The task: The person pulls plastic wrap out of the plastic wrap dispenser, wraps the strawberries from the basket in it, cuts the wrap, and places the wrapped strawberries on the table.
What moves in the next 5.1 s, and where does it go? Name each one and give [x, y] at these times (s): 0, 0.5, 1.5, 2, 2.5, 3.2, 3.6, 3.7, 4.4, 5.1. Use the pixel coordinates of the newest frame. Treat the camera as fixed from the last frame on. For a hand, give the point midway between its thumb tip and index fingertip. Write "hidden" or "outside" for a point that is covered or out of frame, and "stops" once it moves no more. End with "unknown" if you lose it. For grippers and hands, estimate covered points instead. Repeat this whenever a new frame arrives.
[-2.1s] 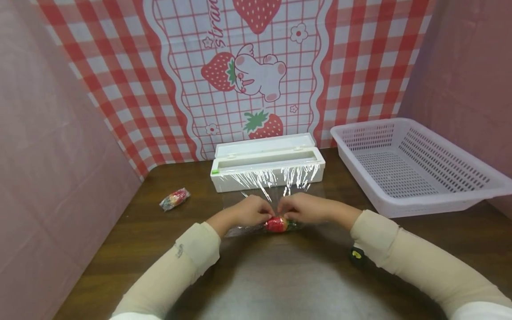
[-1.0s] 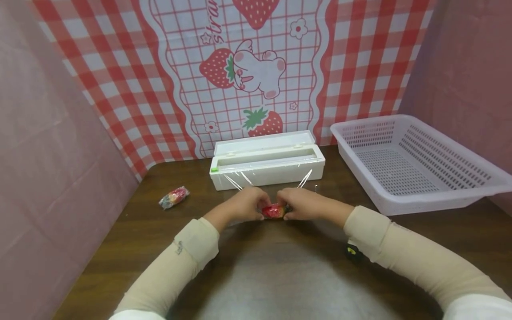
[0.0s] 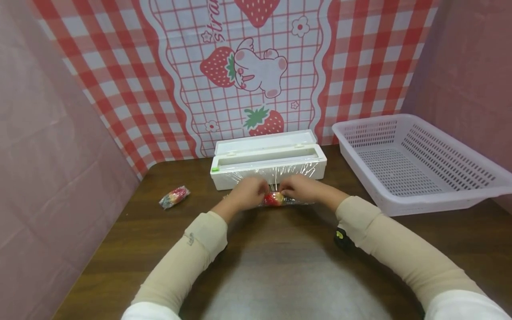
clear plastic wrap sheet: [274, 192] [275, 191] [270, 191] [264, 192] [292, 187] stops
green slide cutter: [215, 169] [215, 169] [215, 169] [215, 169] [215, 169] [216, 170] [214, 171] [215, 170] [219, 169] [226, 168]
left hand: [270, 193] [276, 190] [264, 177] [226, 166] [225, 170] stops
right hand: [286, 194] [290, 184] [287, 183] [280, 181] [269, 179] [225, 169] [220, 173] [220, 173] [229, 170] [238, 169]

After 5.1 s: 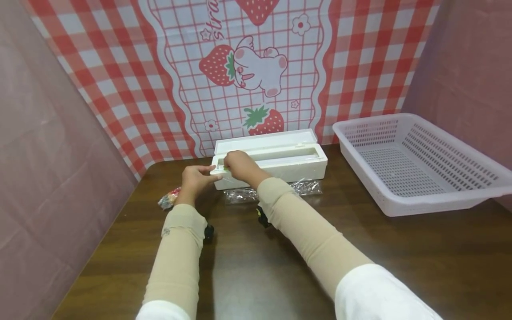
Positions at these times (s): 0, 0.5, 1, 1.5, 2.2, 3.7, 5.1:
green slide cutter: [226, 168] [230, 168] [232, 168] [233, 167] [236, 167] [261, 164] [284, 163]
right hand: [238, 168] [242, 169] [244, 168] [245, 168] [247, 168] [268, 166] [289, 165]

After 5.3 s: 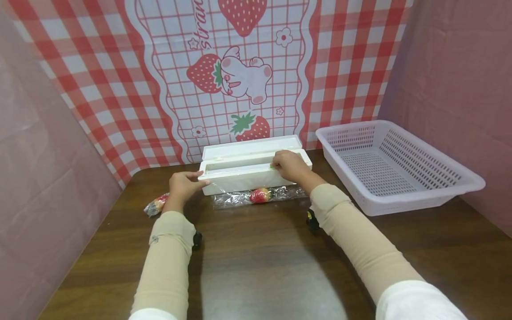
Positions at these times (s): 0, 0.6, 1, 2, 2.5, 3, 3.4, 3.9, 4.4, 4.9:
green slide cutter: [272, 165] [276, 165] [279, 165] [285, 164] [289, 163] [296, 162] [299, 162] [301, 162] [302, 162] [306, 162]
right hand: [278, 168] [281, 167] [284, 166] [290, 165] [294, 164] [300, 163] [304, 163] [306, 162] [308, 163] [311, 162]

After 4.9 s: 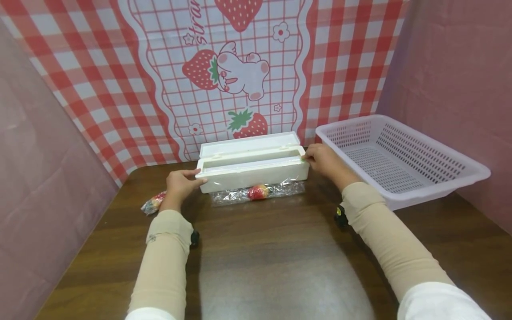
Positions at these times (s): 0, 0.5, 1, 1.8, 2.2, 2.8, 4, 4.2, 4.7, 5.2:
red strawberry: [258, 192] [258, 192] [256, 193] [257, 204] [259, 212] [263, 213] [266, 212] [267, 214] [265, 214] [263, 203]
clear plastic wrap sheet: [258, 191] [258, 191] [249, 193] [248, 199] [248, 205] [252, 206] [264, 204] [264, 206] [264, 209] [263, 203]
left hand: [208, 175] [209, 174] [208, 175] [209, 178] [206, 179] [203, 175] [261, 218] [262, 215] [261, 210] [261, 198]
right hand: [309, 158] [294, 166] [262, 194] [265, 203] [266, 211] [270, 213] [279, 211] [278, 212] [277, 210] [274, 199]

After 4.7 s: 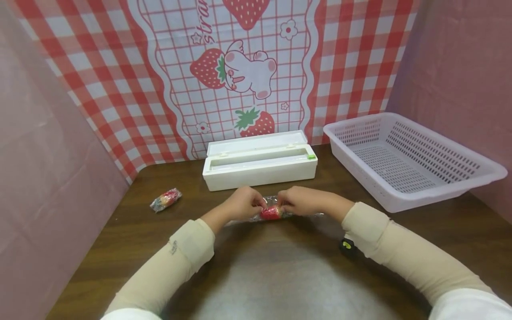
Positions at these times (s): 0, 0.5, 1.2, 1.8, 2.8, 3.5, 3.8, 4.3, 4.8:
red strawberry: [272, 212] [270, 202] [268, 199] [267, 211] [274, 212] [277, 196] [279, 191] [281, 182] [282, 183]
clear plastic wrap sheet: [271, 208] [270, 202] [264, 201] [266, 212] [282, 210] [279, 196] [278, 192] [279, 185] [281, 184]
left hand: [268, 209] [268, 196] [266, 200] [262, 214] [280, 212] [286, 199] [288, 195] [291, 185] [291, 185]
right hand: [284, 209] [282, 198] [281, 197] [280, 211] [299, 207] [296, 187] [301, 182] [293, 188] [288, 191]

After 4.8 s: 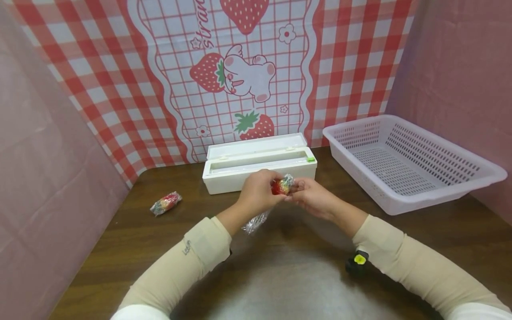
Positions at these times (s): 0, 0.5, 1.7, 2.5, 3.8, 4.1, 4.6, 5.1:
left hand: [290, 188] [288, 189] [265, 172] [268, 178] [274, 181] [274, 181] [274, 183] [280, 191]
right hand: [287, 193] [286, 194] [297, 180] stops

